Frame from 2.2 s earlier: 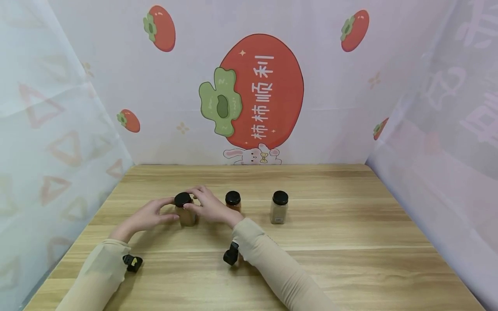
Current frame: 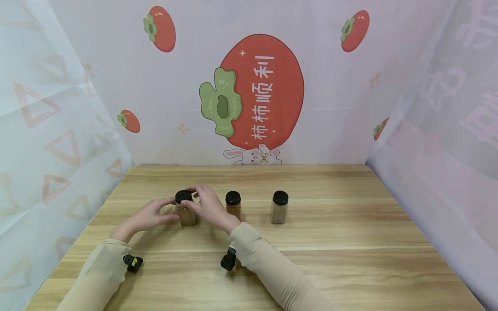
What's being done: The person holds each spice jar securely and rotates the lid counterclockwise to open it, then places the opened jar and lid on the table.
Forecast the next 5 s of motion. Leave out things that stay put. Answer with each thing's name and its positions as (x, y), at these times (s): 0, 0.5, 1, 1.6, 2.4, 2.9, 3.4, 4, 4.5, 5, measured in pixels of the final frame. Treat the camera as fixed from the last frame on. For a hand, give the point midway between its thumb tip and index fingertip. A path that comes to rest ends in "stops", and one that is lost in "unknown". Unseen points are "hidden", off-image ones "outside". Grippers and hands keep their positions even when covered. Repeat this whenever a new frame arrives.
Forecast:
black spice jar lid: (184, 197) (184, 196) (185, 194) (187, 194) (190, 194) (190, 196) (190, 197) (191, 198) (193, 201) (193, 204)
right hand: (182, 197) (183, 195) (184, 193) (186, 192) (188, 194) (187, 196) (188, 198) (189, 199) (190, 202) (193, 206)

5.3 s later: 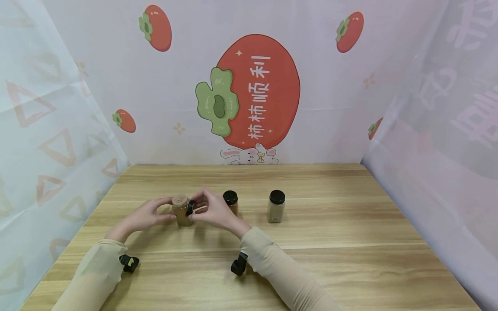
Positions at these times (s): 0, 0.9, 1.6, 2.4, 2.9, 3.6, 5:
black spice jar lid: (190, 207) (189, 217) (190, 226) (187, 237) (184, 241) (182, 245) (179, 247)
right hand: (190, 210) (186, 218) (187, 229) (185, 240) (181, 244) (179, 249) (177, 249)

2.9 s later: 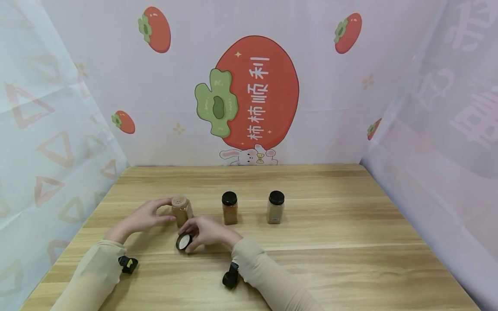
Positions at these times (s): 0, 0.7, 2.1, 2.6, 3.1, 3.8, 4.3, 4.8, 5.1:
left hand: (175, 210) (175, 209) (175, 209) (174, 210) (171, 211) (169, 220) (172, 228) (184, 232) (195, 232)
right hand: (181, 245) (178, 250) (176, 250) (178, 249) (184, 246) (201, 239) (215, 237) (229, 231) (235, 228)

